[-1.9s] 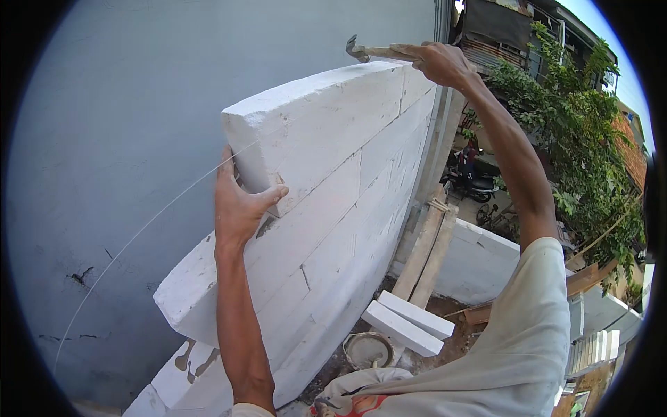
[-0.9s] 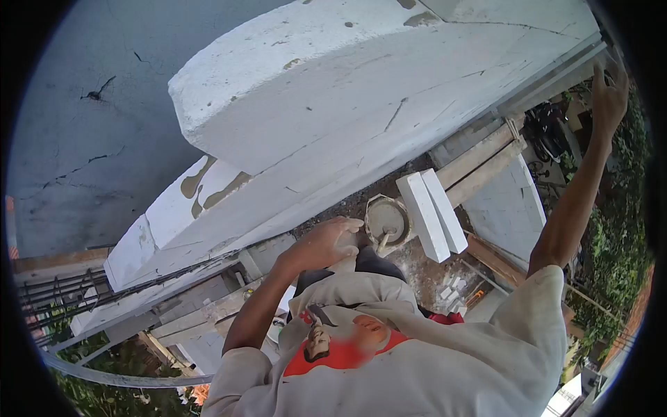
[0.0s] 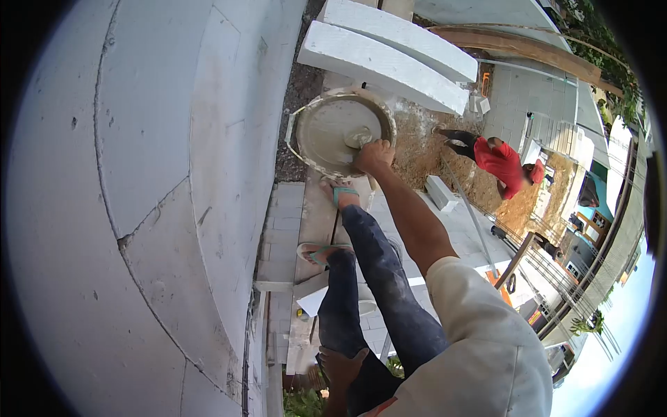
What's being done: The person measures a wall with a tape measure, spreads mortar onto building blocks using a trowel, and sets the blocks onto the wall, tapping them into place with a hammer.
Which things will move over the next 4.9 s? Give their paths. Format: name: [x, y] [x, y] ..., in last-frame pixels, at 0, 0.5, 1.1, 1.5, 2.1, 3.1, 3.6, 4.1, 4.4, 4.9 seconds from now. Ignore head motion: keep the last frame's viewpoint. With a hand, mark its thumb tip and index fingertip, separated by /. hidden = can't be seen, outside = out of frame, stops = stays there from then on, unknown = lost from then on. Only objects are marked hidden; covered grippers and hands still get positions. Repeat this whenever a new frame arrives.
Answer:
mortar trowel with wooden handle: [362, 143] [410, 193] outside outside hidden outside [345, 315] [370, 130] [366, 169] outside
left hand: [366, 352]/[317, 349] [351, 369]/[322, 359] [316, 403]/[304, 389] [334, 385]/[334, 378] [313, 391]/[307, 379] [329, 391]/[326, 382] [336, 401]/[332, 389] [362, 362]/[316, 360] [360, 365]/[321, 361] [318, 401]/[306, 388]
right hand: [360, 160]/[370, 152] [427, 229]/[426, 215] outside outside unknown

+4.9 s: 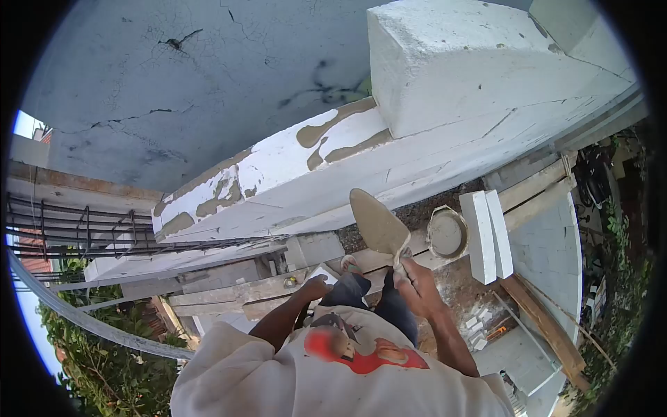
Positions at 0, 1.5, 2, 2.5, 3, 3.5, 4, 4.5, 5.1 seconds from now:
mortar trowel with wooden handle: [386, 231] [435, 256] [445, 246] [450, 236] [393, 190] [435, 92] [465, 249] [446, 255] [444, 246]
left hand: [332, 287]/[326, 278] [356, 302]/[339, 284] [369, 306]/[344, 281] [357, 289]/[344, 275] [333, 280]/[327, 276] [323, 291]/[318, 284] [323, 288]/[318, 284] [375, 285]/[356, 281] [382, 298]/[358, 281]
right hand: [397, 279]/[398, 268] [433, 267]/[434, 270] [445, 251]/[446, 254] [454, 260]/[459, 258] [399, 232]/[407, 239] [472, 130]/[455, 150] [467, 268]/[465, 273] [445, 264]/[448, 264] [478, 242]/[493, 236]

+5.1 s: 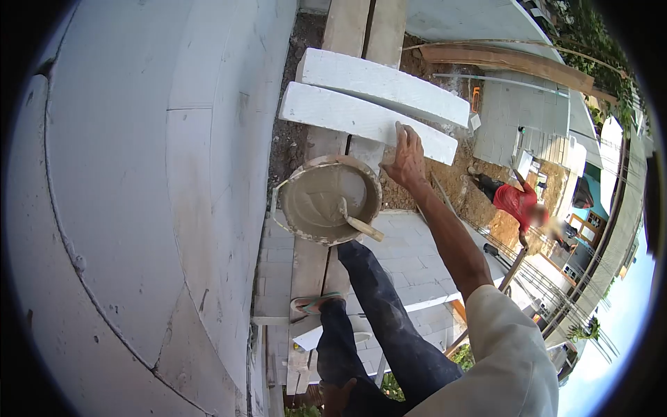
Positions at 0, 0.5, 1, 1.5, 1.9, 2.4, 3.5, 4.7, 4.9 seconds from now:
white lightweight concrete block: [368, 122] [367, 122] [457, 163] [372, 390] outside hidden hidden hidden hidden
left hand: [356, 383]/[322, 381] [337, 357]/[320, 353] [323, 376]/[301, 362] outside outside unknown
right hand: [382, 164]/[398, 126] [396, 141]/[395, 108] [486, 206]/[496, 153] [456, 409]/outside unknown

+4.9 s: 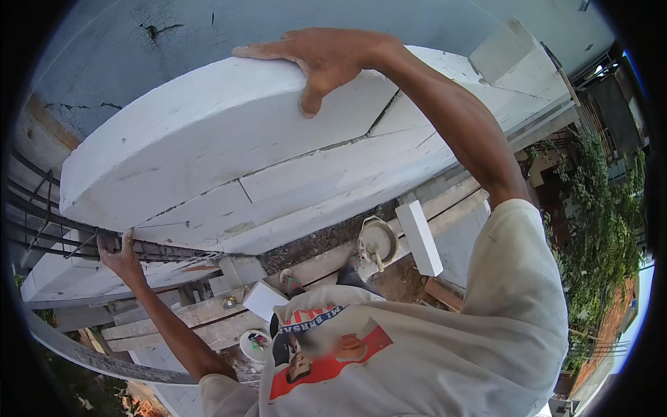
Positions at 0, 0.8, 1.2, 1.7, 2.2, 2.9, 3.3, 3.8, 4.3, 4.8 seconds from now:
claw hammer with wooden handle: [560, 73] [560, 73] [556, 65] [538, 68] [500, 78] [343, 33] [373, 32] [375, 31] [339, 21] [413, 34]
white lightweight concrete block: [229, 130] [260, 112] [260, 112] [260, 112] [252, 116] [248, 122] [248, 123] [246, 118] [241, 122] [236, 122]
left hand: [127, 230]/[103, 231] [239, 282]/[232, 283] [317, 277]/[309, 276] [331, 159]/[312, 145] [344, 110]/[313, 33] [327, 104]/[298, 43] [330, 109]/[299, 43] [337, 111]/[297, 43] stops
right hand: [323, 110]/[256, 55] [552, 72]/[549, 80] [571, 89]/[567, 69] [564, 78]/[571, 79] [509, 89]/[510, 72] [355, 39]/[343, 38] [350, 44]/[346, 51] [350, 46]/[356, 54] [363, 31]/[349, 25] [447, 50]/[439, 18]

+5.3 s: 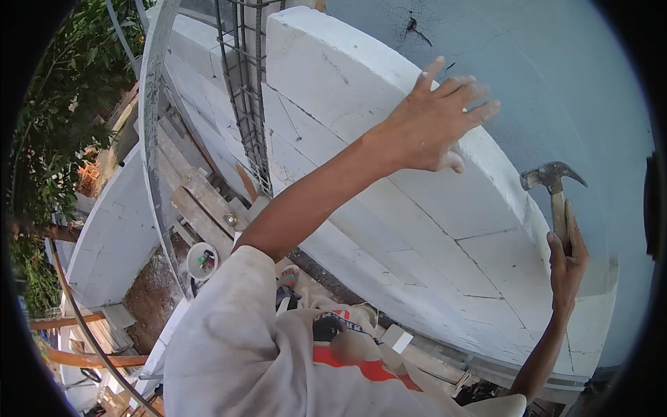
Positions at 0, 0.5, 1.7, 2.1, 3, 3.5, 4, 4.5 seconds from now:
claw hammer with wooden handle: [559, 212] [506, 109] [438, 42] [425, 13] [377, 302] [438, 356] [486, 394] [618, 316]
left hand: [453, 165]/[474, 98] [337, 120]/[296, 104] [275, 91]/[258, 78] [276, 91]/[261, 80] [417, 287]/[428, 275] [540, 373]/[541, 369] [354, 305]/[352, 294] [329, 305]/[328, 300]
right hand: [555, 237]/[568, 209] [511, 139]/[519, 111] [440, 69]/[446, 35] [412, 41]/[419, 11] [361, 316]/[366, 316] [354, 376]/[351, 381] [486, 397]/[480, 391] [617, 329]/[621, 317]

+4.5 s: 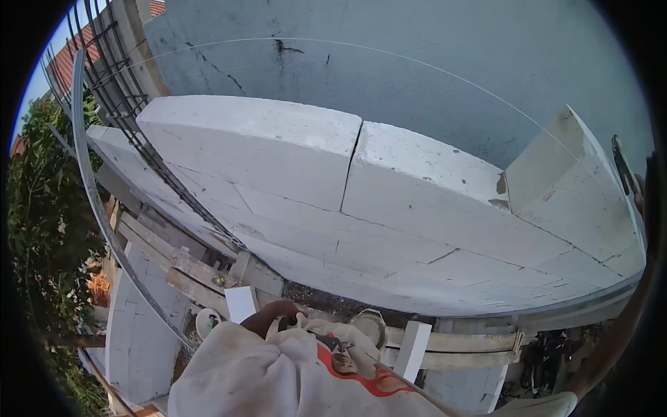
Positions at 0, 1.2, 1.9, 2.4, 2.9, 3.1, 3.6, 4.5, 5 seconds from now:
claw hammer with wooden handle: [629, 182] hidden hidden hidden hidden hidden hidden [614, 163] [614, 163]
yellow and black tape measure: [220, 280] [220, 280] [220, 280] [220, 280] [226, 273] [229, 270] [269, 293] [299, 280] [365, 254]
left hand: [301, 322]/[301, 318] [297, 327]/[287, 322] [269, 333]/[264, 330] [256, 329]/[253, 328] [255, 329]/[251, 328] [257, 330]/[253, 328] [261, 311]/[259, 310] [280, 274]/[280, 269] [129, 103]/[133, 101]
right hand: [637, 198]/[635, 180] [553, 285]/[536, 285] [260, 284]/[265, 284] [223, 287]/[216, 275] [222, 282]/[218, 272] [228, 276]/[229, 268] [265, 287]/[265, 287] [292, 296]/[301, 268] [483, 268]/[484, 230]

